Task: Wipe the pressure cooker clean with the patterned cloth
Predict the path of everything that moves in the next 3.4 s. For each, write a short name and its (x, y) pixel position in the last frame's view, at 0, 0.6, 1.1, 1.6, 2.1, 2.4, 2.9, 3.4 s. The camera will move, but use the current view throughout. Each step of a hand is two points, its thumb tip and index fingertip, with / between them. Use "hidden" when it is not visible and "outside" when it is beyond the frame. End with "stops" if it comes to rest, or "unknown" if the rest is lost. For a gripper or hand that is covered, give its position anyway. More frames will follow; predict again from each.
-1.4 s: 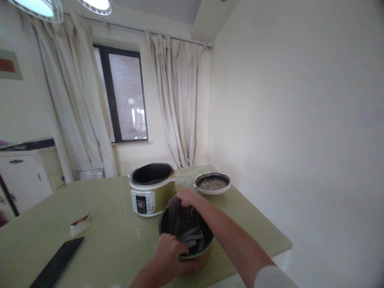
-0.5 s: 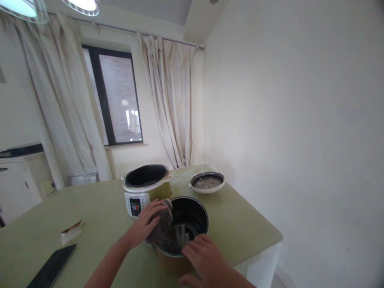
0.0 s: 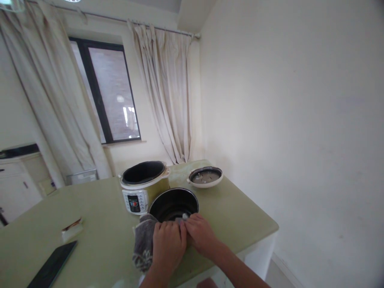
gray patterned cloth: (149, 237) (172, 232) (176, 231) (173, 209) (174, 213) (175, 215) (176, 218) (176, 219)
left hand: (178, 223)/(177, 233) (175, 246)/(169, 231) (178, 242)/(170, 235) (167, 209)/(170, 200) unknown
right hand: (182, 233)/(183, 232) (190, 230)/(195, 216) (189, 230)/(194, 217) (184, 238)/(192, 220) (181, 235)/(190, 220) (181, 235)/(190, 221) (180, 240)/(191, 221) (179, 238)/(191, 220)

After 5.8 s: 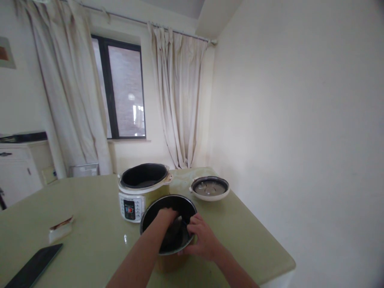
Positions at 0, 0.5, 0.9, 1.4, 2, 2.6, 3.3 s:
gray patterned cloth: (175, 233) (179, 236) (163, 229) (178, 243) (176, 256) (184, 250) (173, 249)
inner pot with black lining: (169, 231) (170, 231) (167, 237) (163, 237) (163, 233) (167, 234) (180, 230)
left hand: (173, 223)/(177, 218) (179, 244)/(183, 236) (163, 229)/(171, 225) (186, 233)/(184, 238) (168, 276)/(168, 254) (179, 269)/(172, 248) (168, 271)/(174, 242)
right hand: (176, 260)/(191, 241) (176, 256)/(191, 239) (177, 260)/(189, 241) (175, 259)/(178, 235) (181, 242)/(185, 243) (183, 263)/(183, 246) (193, 263)/(201, 240)

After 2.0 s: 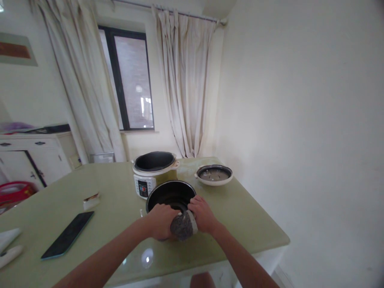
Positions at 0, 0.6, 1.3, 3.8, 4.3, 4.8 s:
gray patterned cloth: (182, 225) (189, 222) (180, 220) (180, 222) (181, 214) (171, 223)
inner pot with black lining: (172, 208) (175, 209) (186, 207) (178, 211) (177, 214) (175, 218)
left hand: (176, 238)/(176, 223) (185, 234)/(179, 220) (176, 235)/(181, 215) (186, 224)/(194, 221) (179, 210)/(184, 201) (168, 225)/(173, 221)
right hand: (187, 216)/(190, 217) (188, 232)/(188, 219) (197, 232)/(204, 216) (182, 242)/(196, 224) (184, 247)/(197, 226) (188, 245)/(199, 224)

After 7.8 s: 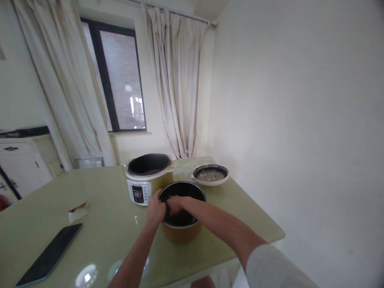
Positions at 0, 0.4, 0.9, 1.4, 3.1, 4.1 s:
gray patterned cloth: (178, 215) (179, 201) (196, 203) (188, 204) (184, 206) (204, 213)
inner pot with black lining: (181, 211) (182, 212) (180, 211) (171, 217) (188, 223) (189, 221)
right hand: (170, 217)/(167, 210) (189, 205)/(182, 196) (189, 202)/(194, 198) (187, 208)/(188, 182) (187, 203)/(182, 192) (205, 210)/(206, 200)

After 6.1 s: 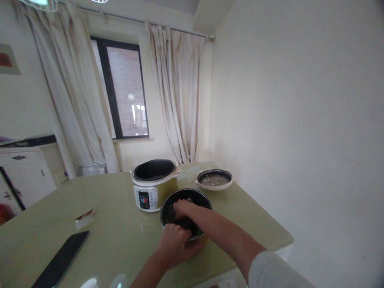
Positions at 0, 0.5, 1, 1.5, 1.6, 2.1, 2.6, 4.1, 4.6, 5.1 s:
gray patterned cloth: hidden hidden (190, 224) (190, 197) (186, 202) (152, 224) (164, 228) (160, 226) (158, 229) (157, 231)
inner pot with black lining: (187, 220) (190, 219) (190, 219) (191, 221) (191, 221) (188, 215) (193, 213) (190, 216) (184, 218) (182, 216)
left hand: (198, 240)/(187, 245) (195, 238)/(186, 239) (193, 235)/(185, 235) (185, 198)/(177, 189) (187, 196)/(178, 187) (158, 222)/(158, 222) (164, 221)/(158, 211) (164, 226)/(155, 215) unknown

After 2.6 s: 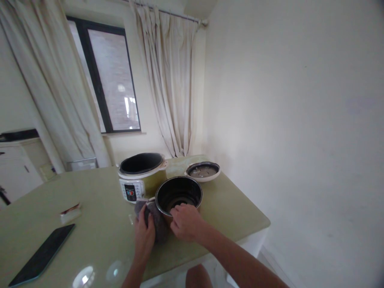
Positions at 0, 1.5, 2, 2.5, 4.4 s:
gray patterned cloth: (150, 218) (145, 216) (144, 218) (142, 221) (145, 225)
inner pot with black lining: (179, 203) (175, 206) (169, 208) (168, 206) (174, 207)
right hand: (170, 220)/(173, 217) (155, 221)/(160, 218) (158, 233)/(169, 222) (138, 246)/(158, 224) (141, 242)/(162, 225)

